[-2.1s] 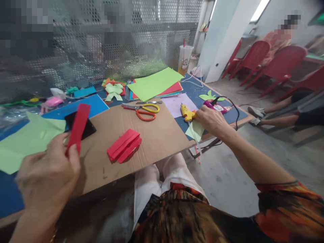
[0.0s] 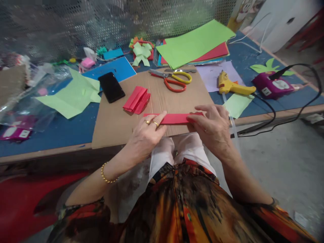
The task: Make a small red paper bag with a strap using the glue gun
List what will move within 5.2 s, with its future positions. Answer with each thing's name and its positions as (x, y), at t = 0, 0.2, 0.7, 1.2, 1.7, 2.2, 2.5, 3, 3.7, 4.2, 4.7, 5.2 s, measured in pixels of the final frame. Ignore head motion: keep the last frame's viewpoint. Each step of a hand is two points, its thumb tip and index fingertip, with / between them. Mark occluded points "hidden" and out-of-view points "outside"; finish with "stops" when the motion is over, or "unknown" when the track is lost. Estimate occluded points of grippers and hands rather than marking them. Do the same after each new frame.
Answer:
red paper strip: (174, 119) (171, 118) (174, 123) (183, 122) (183, 122) (181, 121) (181, 121) (181, 121) (183, 119) (177, 122) (175, 121) (180, 117)
left hand: (221, 124)/(224, 124) (200, 121)/(207, 117) (214, 129)/(217, 123) (229, 124)/(230, 122) (215, 121)/(214, 126) (213, 116)/(212, 123) (214, 115)/(212, 122) (213, 114)/(212, 121) (209, 114)/(210, 116) (225, 133)/(218, 117) (234, 144)/(233, 117) (231, 141)/(234, 117)
right hand: (256, 113)/(250, 111) (252, 116)/(247, 115) (256, 119)/(250, 118) (249, 120)/(247, 121) (249, 120)/(251, 124) (250, 116)/(254, 122) (251, 117)/(253, 123) (251, 115)/(254, 123) (259, 116)/(260, 120) (262, 116)/(262, 121) (243, 121)/(242, 115) (237, 141)/(236, 119)

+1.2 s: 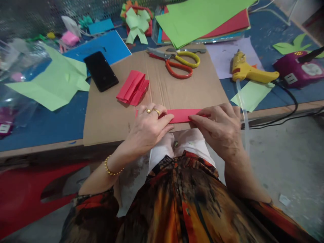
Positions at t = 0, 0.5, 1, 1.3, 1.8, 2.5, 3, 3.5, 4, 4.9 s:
red paper strip: (178, 115) (177, 116) (176, 115) (175, 115) (175, 114) (177, 112) (171, 116) (168, 115) (174, 111) (171, 115)
left hand: (231, 118)/(231, 116) (214, 115)/(214, 120) (212, 109)/(211, 116) (213, 107)/(211, 115) (213, 106)/(211, 114) (207, 106)/(209, 108) (226, 128)/(217, 109) (235, 138)/(236, 110) (232, 136)/(236, 110) (208, 114)/(211, 117)
right hand: (253, 113)/(250, 115) (254, 114)/(255, 118) (255, 109)/(258, 115) (256, 110)/(257, 116) (256, 108)/(259, 116) (265, 109)/(265, 113) (268, 109)/(268, 115) (248, 115)/(246, 108) (239, 137)/(239, 112) (253, 116)/(252, 126)

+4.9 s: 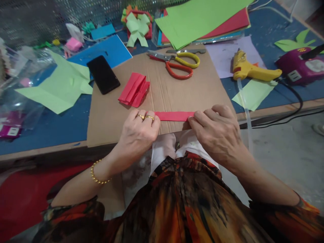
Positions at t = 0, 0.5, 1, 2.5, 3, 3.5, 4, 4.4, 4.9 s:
red paper strip: (173, 116) (173, 115) (172, 114) (165, 105) (138, 127) (148, 124) (138, 117) (157, 114) (170, 112)
left hand: (209, 115)/(212, 117) (212, 110)/(214, 115) (212, 106)/(213, 112) (228, 130)/(225, 105) (224, 123)/(226, 107) (225, 125)/(222, 107) (203, 127)/(197, 112) (233, 125)/(231, 103) (228, 129)/(226, 106)
right hand: (254, 116)/(253, 126) (253, 114)/(253, 121) (254, 109)/(254, 115) (231, 129)/(236, 105) (229, 124)/(227, 105) (229, 124)/(229, 107) (232, 122)/(228, 106) (237, 121)/(228, 104) (254, 121)/(267, 96)

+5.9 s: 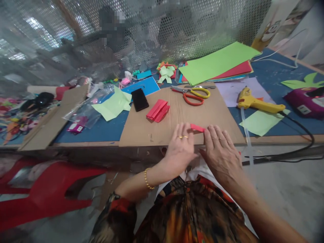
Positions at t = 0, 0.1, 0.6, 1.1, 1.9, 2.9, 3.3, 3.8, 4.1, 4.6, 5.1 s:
red paper strip: (198, 128) (207, 127) (187, 123) (189, 128) (190, 123) (198, 120) (188, 128) (187, 142) (186, 127) (214, 151) (208, 178)
left hand: (256, 144)/(253, 123) (261, 141)/(262, 123) (268, 152)/(265, 121) (235, 148)/(226, 125) (231, 147)/(224, 124) (240, 147)/(234, 121) (246, 125)/(242, 123) (251, 132)/(254, 133) (253, 127)/(249, 129) (212, 109)/(217, 108) (219, 101)/(225, 96)
right hand: (266, 142)/(267, 126) (269, 142)/(267, 126) (266, 144)/(268, 126) (270, 144)/(267, 126) (268, 143)/(266, 125) (270, 141)/(265, 124) (261, 138)/(265, 124) (273, 136)/(268, 138) (274, 137)/(268, 128) (276, 136)/(273, 140) (262, 157)/(264, 168)

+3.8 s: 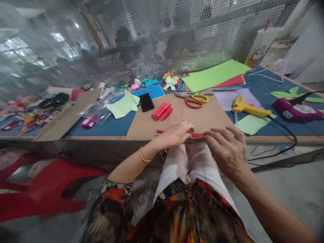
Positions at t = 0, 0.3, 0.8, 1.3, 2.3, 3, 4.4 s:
folded red paper bag: (162, 111) (162, 111) (170, 108) (166, 107) (196, 152) (197, 181) (180, 152)
red paper strip: (193, 135) (197, 117) (219, 138) (213, 162) (251, 145) (229, 160) (196, 112)
left hand: (251, 130)/(254, 131) (252, 121)/(248, 123) (217, 108)/(221, 108) (223, 104)/(228, 100) (246, 156)/(249, 146) (252, 177)/(259, 169) (236, 140)/(232, 131)
right hand: (270, 132)/(265, 135) (269, 129)/(265, 122) (271, 128)/(269, 133) (260, 148)/(262, 160) (301, 142)/(299, 140) (273, 154)/(269, 160) (243, 110)/(239, 110)

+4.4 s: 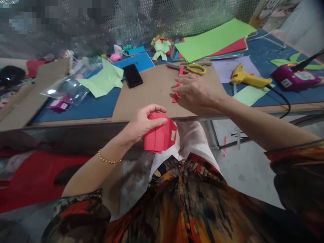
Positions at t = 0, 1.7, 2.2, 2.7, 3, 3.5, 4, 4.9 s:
folded red paper bag: (160, 134) (187, 134) (188, 133) (188, 133) (189, 134) stops
red paper strip: (178, 85) (192, 89) stops
yellow glue gun: (247, 78) hidden (234, 123) (228, 132) (225, 132) stops
left hand: (230, 116)/(225, 108) (241, 117)/(233, 115) (238, 114)/(233, 111) (238, 115)/(233, 111) (240, 115)/(236, 111) (241, 117)/(237, 111) (241, 117)/(238, 112) (242, 117)/(238, 113)

